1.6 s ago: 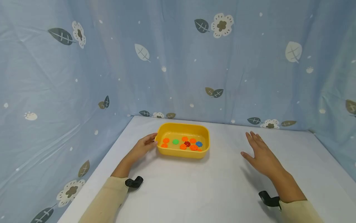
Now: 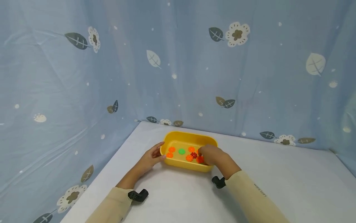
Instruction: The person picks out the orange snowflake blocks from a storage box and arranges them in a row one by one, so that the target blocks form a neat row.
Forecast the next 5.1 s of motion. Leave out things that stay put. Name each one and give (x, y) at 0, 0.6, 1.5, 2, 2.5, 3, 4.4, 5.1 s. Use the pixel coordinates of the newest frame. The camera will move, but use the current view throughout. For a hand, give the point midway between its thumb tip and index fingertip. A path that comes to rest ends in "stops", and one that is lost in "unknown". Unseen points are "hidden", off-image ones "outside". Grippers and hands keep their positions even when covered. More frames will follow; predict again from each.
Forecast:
orange snowflake block: (200, 159) (193, 151) (195, 147) (199, 144) (208, 142) (214, 143) (231, 160) (232, 161)
right hand: (201, 161) (195, 153) (192, 149) (197, 147) (206, 145) (213, 146) (232, 163) (232, 165)

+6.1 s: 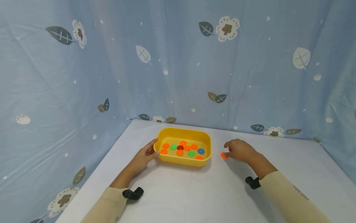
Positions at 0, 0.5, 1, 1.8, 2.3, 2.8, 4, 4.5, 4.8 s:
orange snowflake block: (199, 157) (199, 157) (199, 157) (198, 157) (195, 154) (192, 151) (203, 142) (212, 145) (218, 146)
right hand: (224, 153) (208, 144) (194, 152) (198, 157) (194, 155) (192, 151) (204, 143) (215, 144) (220, 145)

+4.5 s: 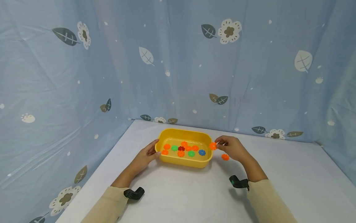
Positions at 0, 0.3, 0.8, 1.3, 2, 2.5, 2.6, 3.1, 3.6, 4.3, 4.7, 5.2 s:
orange snowflake block: (213, 146) (219, 147) (231, 153) (234, 158) stops
orange snowflake block: (181, 154) (181, 154) (181, 154) (181, 154) (181, 154) (181, 154) (181, 154) (181, 154) (181, 154) (181, 151) (184, 146) (187, 144)
right hand: (216, 146) (221, 147) (233, 153) (237, 158) (237, 159) (235, 152) (234, 148) (219, 139) (192, 144) (181, 154) (184, 151) (185, 147)

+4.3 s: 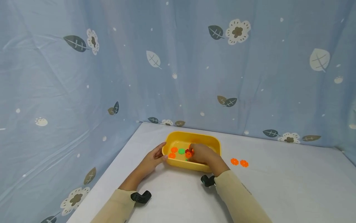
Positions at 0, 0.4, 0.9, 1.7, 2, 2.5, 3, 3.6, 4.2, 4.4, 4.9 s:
orange snowflake block: (189, 155) (192, 149) (195, 148) (205, 142) (211, 141) (230, 147) (243, 155) (253, 163) stops
right hand: (188, 158) (191, 155) (192, 151) (203, 142) (211, 141) (229, 147) (243, 156) (255, 164) stops

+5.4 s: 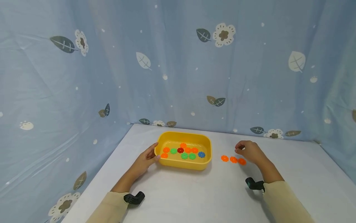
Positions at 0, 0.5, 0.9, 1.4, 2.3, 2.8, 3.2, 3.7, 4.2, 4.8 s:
orange snowflake block: (195, 151) (195, 151) (195, 151) (195, 151) hidden hidden hidden (190, 148) (190, 144) (194, 139)
right hand: (236, 152) (215, 143) (204, 143) (194, 145) (190, 148) (191, 149) (193, 151) (188, 152) (190, 146) (194, 140)

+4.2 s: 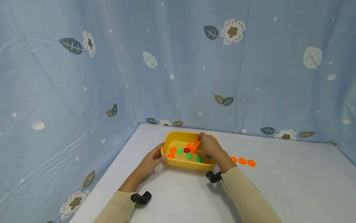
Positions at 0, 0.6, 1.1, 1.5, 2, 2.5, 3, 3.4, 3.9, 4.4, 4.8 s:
orange snowflake block: (197, 144) (201, 139) (210, 137) (221, 140) (231, 146) (243, 151) (251, 156) (259, 161) (261, 163) stops
right hand: (196, 146) (201, 141) (210, 138) (222, 141) (232, 147) (244, 152) (253, 157) (261, 163) (263, 163) stops

